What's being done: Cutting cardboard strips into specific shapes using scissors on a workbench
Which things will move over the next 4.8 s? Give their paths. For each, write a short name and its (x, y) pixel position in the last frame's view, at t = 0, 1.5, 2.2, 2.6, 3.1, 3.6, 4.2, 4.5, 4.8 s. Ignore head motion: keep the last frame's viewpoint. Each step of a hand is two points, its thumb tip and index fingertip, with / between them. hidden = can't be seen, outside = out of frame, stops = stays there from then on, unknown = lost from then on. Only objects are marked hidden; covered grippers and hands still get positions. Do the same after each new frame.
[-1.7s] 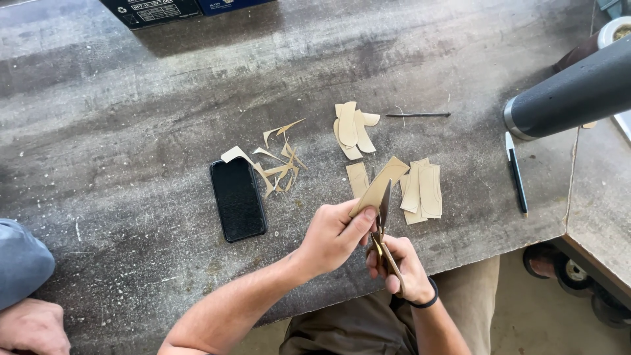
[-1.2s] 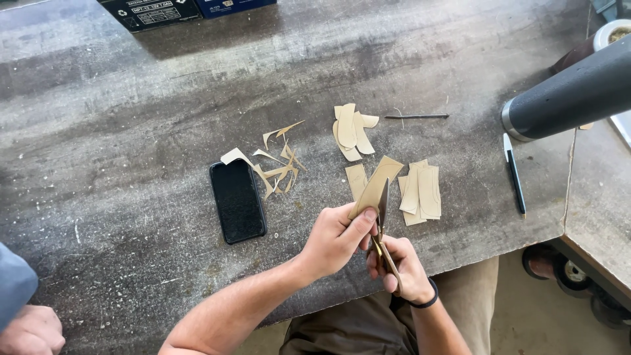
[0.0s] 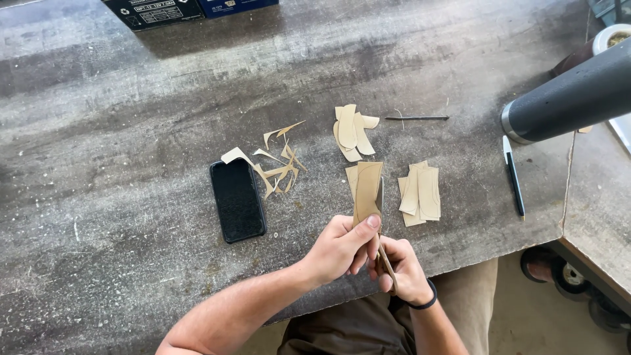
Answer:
brass-handled scissors: (382, 237) (377, 222) (372, 242) (371, 242) (371, 243) (381, 242) (380, 237) (379, 232) (429, 220)
tan cardboard strip with curved outline: (368, 193) (361, 200) (361, 206) (356, 208) (355, 210) (365, 226) (369, 226) (364, 222) (363, 214)
left hand: (376, 218)/(373, 259) (380, 226)/(378, 266) (340, 196)/(337, 218) (348, 198)/(336, 217) (346, 199)/(332, 218) (358, 211)/(339, 230) (360, 211)/(348, 230) (357, 209)/(347, 225) (354, 229)/(350, 221)
right hand: (387, 285)/(375, 267) (379, 280)/(383, 274) (373, 286)/(374, 273) (369, 287)/(373, 274) (367, 286)/(373, 273) (382, 287)/(373, 271) (376, 283)/(373, 270) (376, 281)/(374, 267) (392, 259)/(393, 246)

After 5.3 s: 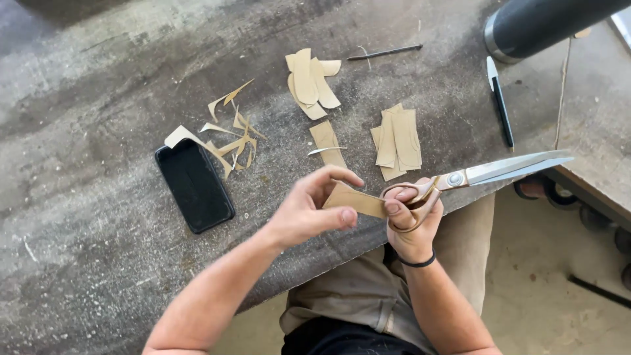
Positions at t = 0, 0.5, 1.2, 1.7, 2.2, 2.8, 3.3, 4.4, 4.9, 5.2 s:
brass-handled scissors: (456, 179) (354, 201) (346, 208) (347, 206) (348, 205) (348, 206) (348, 205) (343, 211) (336, 218) (333, 220)
tan cardboard strip with curved outline: (355, 201) (295, 181) (300, 183) (302, 183) (300, 183) (296, 182) (291, 180) (269, 177) (260, 182) (253, 188)
left hand: (358, 216)/(361, 186) (318, 177)/(325, 178) (320, 174)/(319, 173) (323, 173)/(321, 177) (321, 174)/(318, 179) (319, 171)/(320, 180) (313, 170)/(315, 180) (290, 184)/(294, 189) (277, 199)/(272, 207) (267, 211)/(260, 218)
right hand: (385, 199)/(399, 199) (346, 255)/(342, 223) (344, 269)/(336, 233) (349, 267)/(339, 233) (348, 268)/(341, 233) (346, 266)/(341, 235) (345, 264)/(342, 237) (341, 267)/(346, 243) (335, 272)/(347, 250) (334, 275)/(346, 252)

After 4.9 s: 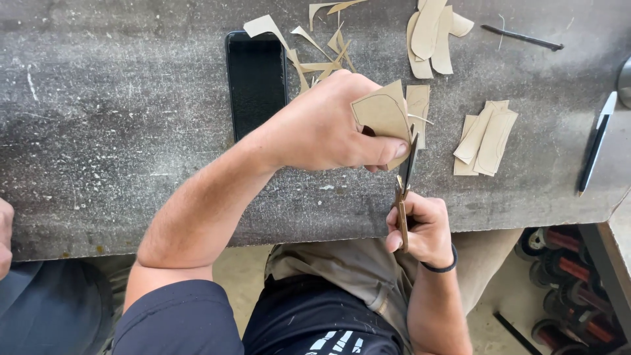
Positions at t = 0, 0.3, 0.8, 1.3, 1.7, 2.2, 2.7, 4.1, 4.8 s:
tan cardboard strip with curved outline: (387, 120) (383, 124) (384, 126) (412, 119) (419, 143) (417, 146) (412, 150) (402, 171) (395, 166)
left hand: (397, 148)/(387, 155) (384, 157)/(376, 161) (382, 162)/(375, 167) (418, 132)/(413, 139) (410, 145)/(425, 148) (415, 148)/(439, 147) (406, 147)/(425, 150) (400, 176)/(390, 186) (386, 174)/(377, 180)
right hand: (388, 246)/(395, 228) (387, 249)/(395, 230) (386, 249)/(395, 230) (389, 244)/(398, 227) (400, 252)/(394, 223) (397, 248)/(397, 224) stops

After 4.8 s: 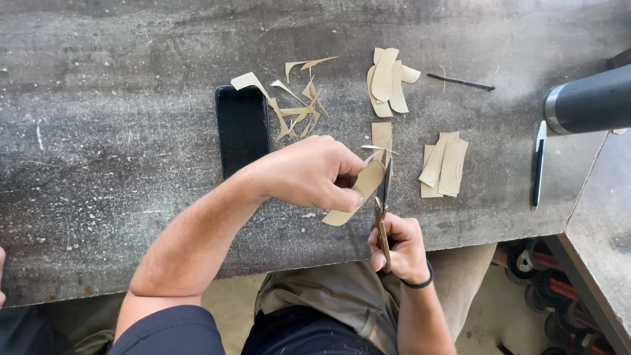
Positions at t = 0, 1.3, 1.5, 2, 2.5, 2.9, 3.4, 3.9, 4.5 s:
brass-handled scissors: (382, 209) (388, 210) (386, 210) (385, 211) (381, 213) (377, 214) (374, 216) (440, 206) (446, 214)
tan cardboard strip with curved outline: (360, 190) (367, 202) (364, 202) (365, 200) (356, 193) (347, 193) (342, 195) (376, 199) (405, 203)
left hand: (353, 197)/(346, 203) (378, 186)/(369, 199) (376, 186)/(366, 199) (375, 188)/(360, 199) (364, 190)/(355, 202) (348, 194)/(337, 205) (340, 197)/(329, 204) (356, 227)/(362, 219) (403, 218)/(392, 214)
right hand: (373, 267)/(374, 246) (378, 269)/(372, 241) (377, 270)/(371, 241) (375, 270)/(371, 242) (371, 273)/(372, 247) (369, 275)/(371, 251) (367, 273)/(370, 251) (379, 225)/(393, 218) (389, 218)/(402, 219)

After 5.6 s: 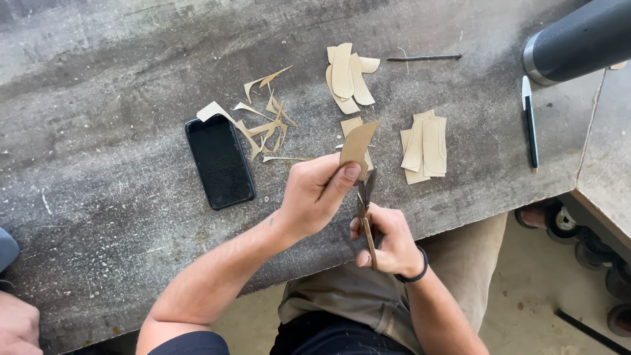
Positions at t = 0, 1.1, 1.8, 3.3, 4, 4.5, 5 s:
brass-handled scissors: (364, 209) (369, 206) (369, 205) (329, 190) (454, 208) (446, 228) (437, 240)
tan cardboard strip with curved outline: (357, 149) (365, 154) (366, 156) (309, 118) (339, 83) (371, 79) (371, 79)
tan rectangular cardboard strip: (352, 130) (352, 130) (352, 130) (352, 130) (352, 130) (352, 130) (345, 148)
left hand: (353, 163)/(348, 190) (360, 171)/(360, 186) (360, 174)/(351, 195) (308, 158)/(320, 185) (345, 111)/(329, 140) (362, 160)/(352, 122) (338, 144)/(334, 133)
right hand: (357, 268)/(352, 231) (363, 268)/(353, 229) (363, 268)/(355, 232) (327, 260)/(320, 231) (486, 270)/(428, 252) (458, 292)/(420, 261) (448, 301)/(416, 267)

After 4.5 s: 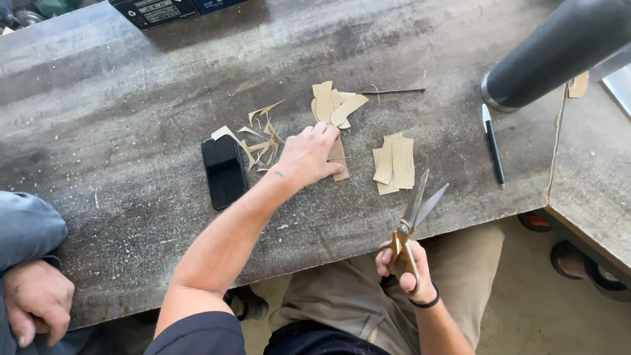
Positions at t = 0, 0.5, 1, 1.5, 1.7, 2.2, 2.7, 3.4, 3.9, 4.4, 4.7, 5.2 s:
brass-handled scissors: (405, 229) (396, 238) (421, 216) (428, 169) (433, 167) (421, 161) (352, 190) stops
tan rectangular cardboard strip: (337, 159) (325, 162) (303, 138) (372, 171) (361, 193) (353, 176) (320, 152) (321, 154) (317, 153) (312, 152) (307, 151) (305, 145)
left hand: (341, 173)/(332, 141) (318, 158)/(313, 148) (298, 163)/(307, 171) (384, 201)/(370, 209) (392, 212)/(386, 216) (368, 174)/(372, 187) (332, 152)/(339, 163) (328, 153)/(336, 158) (327, 152)/(334, 161) (323, 152)/(329, 165) (322, 153)/(324, 168) (320, 153)/(320, 166)
right hand: (410, 283)/(387, 262) (399, 289)/(382, 267) (388, 255)/(388, 236) (384, 191)/(400, 185) (375, 193)/(391, 184) (381, 205)/(384, 190) (338, 236)/(336, 210) (341, 239)/(342, 215) (339, 239)/(343, 219) (341, 239)/(346, 221) (343, 240)/(348, 223) (344, 243)/(349, 226)

